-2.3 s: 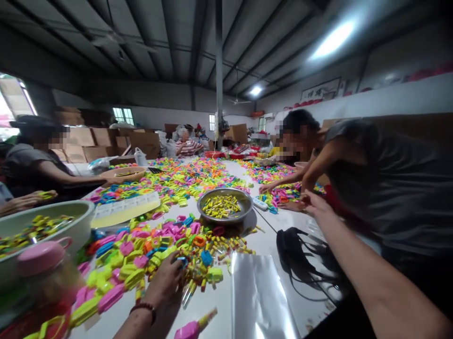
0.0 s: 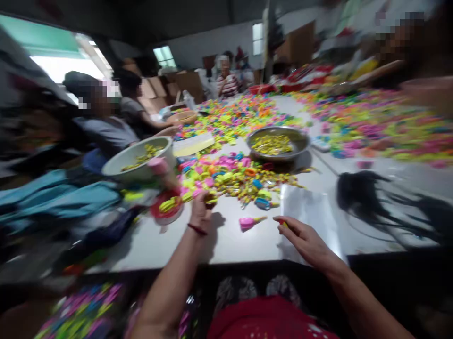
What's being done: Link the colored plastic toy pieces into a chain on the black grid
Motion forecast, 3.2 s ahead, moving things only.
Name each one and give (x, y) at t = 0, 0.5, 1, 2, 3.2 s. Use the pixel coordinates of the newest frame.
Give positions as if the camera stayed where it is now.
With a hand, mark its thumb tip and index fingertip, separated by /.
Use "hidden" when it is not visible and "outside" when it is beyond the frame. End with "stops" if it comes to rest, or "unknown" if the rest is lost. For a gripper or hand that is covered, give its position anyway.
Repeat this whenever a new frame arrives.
pink toy with yellow stem: (248, 223) (248, 223) (248, 223) (248, 223) (269, 216)
yellow plastic toy shell: (210, 198) (230, 245) (238, 245) (229, 226) (261, 223)
yellow stem with clear tip: (285, 225) (244, 241) (250, 243) (227, 211) (258, 213)
left hand: (210, 190)/(211, 195) (226, 228)/(230, 238) (233, 228)/(237, 237) (225, 223)/(227, 230) (268, 230)/(261, 214)
right hand: (280, 225)/(274, 220) (246, 243)/(241, 243) (247, 248)/(243, 240) (272, 206)/(273, 208) (271, 188)/(270, 187)

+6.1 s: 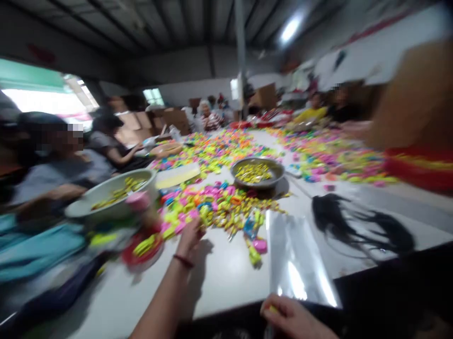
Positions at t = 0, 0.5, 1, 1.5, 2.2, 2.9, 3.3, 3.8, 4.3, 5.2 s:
yellow plastic toy shell: (200, 224) (226, 277) (238, 281) (245, 277) (242, 283) (245, 282) (244, 267) (258, 227) stops
yellow stem with clear tip: (272, 309) (250, 283) (252, 284) (252, 282) (252, 278) (255, 279) (257, 269) (270, 234) stops
yellow plastic toy shell: hidden hidden hidden hidden hidden hidden hidden (184, 227) (192, 236) (222, 287)
yellow stem with clear tip: hidden hidden hidden hidden hidden hidden hidden hidden (226, 239) (235, 275)
left hand: (205, 216)/(203, 224) (220, 274)/(221, 273) (230, 276)/(234, 280) (239, 284)/(242, 279) (250, 294)/(249, 287) (247, 294)/(250, 291) (247, 292)/(244, 272) (191, 229)/(192, 229) (192, 233)/(191, 237) (217, 271)/(225, 279)
right hand: (265, 316)/(263, 322) (244, 291)/(240, 281) (242, 294)/(240, 275) (251, 270)/(246, 272) (253, 280)/(247, 279) (251, 286)/(252, 287) (255, 269)/(255, 272) (238, 243)/(234, 247) (227, 243)/(225, 243) (235, 277)/(228, 279)

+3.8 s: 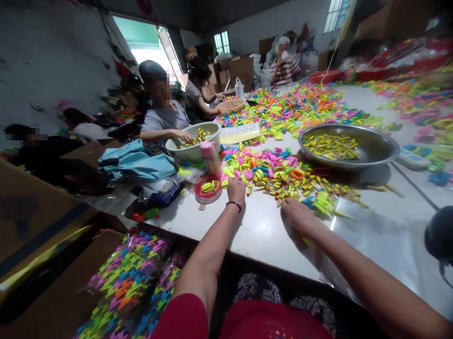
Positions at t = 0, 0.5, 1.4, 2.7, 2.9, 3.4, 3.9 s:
yellow plastic toy shell: (239, 177) (245, 187) (272, 240) hidden hidden hidden hidden
yellow stem with clear tip: hidden (280, 201) (286, 237) hidden hidden hidden hidden
pink plastic toy shell: hidden hidden hidden (235, 177) (236, 177) (250, 220) (271, 254)
yellow stem with clear tip: hidden hidden hidden hidden hidden (286, 216) (290, 244)
left hand: (244, 181)/(245, 182) (245, 184)/(244, 187) (269, 225)/(274, 235) (239, 185)/(239, 185) (241, 180)/(237, 181) (247, 210)/(258, 213) (271, 234)/(280, 257)
right hand: (289, 209)/(282, 211) (282, 206)/(278, 205) (288, 239)/(278, 236) (287, 206)/(281, 201) (277, 200)/(274, 203) (278, 218)/(277, 209) (293, 252)/(282, 245)

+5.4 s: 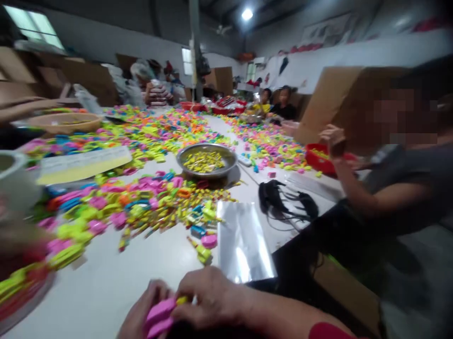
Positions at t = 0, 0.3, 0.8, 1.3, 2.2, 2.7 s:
pink plastic toy shell: (161, 316) (220, 229) stops
yellow stem with clear tip: (182, 301) (232, 223) stops
yellow plastic toy shell: hidden hidden hidden (90, 236) outside (172, 327)
left hand: (167, 296)/(165, 291) (155, 321)/(174, 319) (114, 314)/(120, 305) (113, 246)/(117, 243) (141, 314)/(169, 325) (156, 302)/(180, 313)
right hand: (172, 320)/(180, 309) (224, 228)/(225, 214) (160, 257)/(152, 252) (172, 241)/(168, 247) (179, 315)/(173, 296) (186, 310)/(178, 311)

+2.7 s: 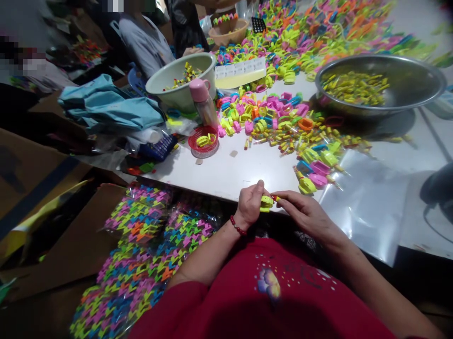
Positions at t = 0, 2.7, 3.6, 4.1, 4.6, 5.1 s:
pink plastic toy shell: hidden hidden (243, 176) (226, 206) (215, 226) (210, 236)
yellow stem with clear tip: hidden hidden (254, 173) (249, 176) (233, 193) (219, 241)
right hand: (280, 201)/(270, 198) (271, 163)/(262, 161) (251, 176)/(245, 173) (245, 183)/(243, 180) (227, 200)/(229, 192) (213, 252)/(218, 236)

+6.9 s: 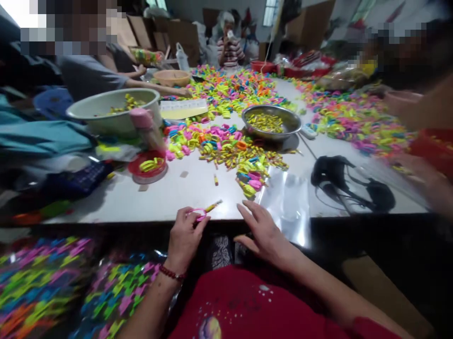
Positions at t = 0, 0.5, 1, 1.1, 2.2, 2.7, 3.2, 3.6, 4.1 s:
clear plastic bags: (287, 202) (298, 190) (295, 181) stops
pink plastic toy shell: (200, 215) (206, 200) (225, 198) (229, 196) hidden (245, 183) stops
yellow stem with clear tip: (212, 207) (216, 192) (234, 197) (237, 198) hidden hidden hidden hidden (248, 197)
handful of colored toy shells: hidden hidden hidden hidden hidden (188, 144) (193, 171) (185, 174) (185, 174)
left hand: (207, 218)/(204, 216) (212, 198)/(209, 196) (226, 200)/(225, 193) (229, 200)/(228, 191) unknown
right hand: (239, 236)/(235, 211) (304, 214)/(287, 204) unknown

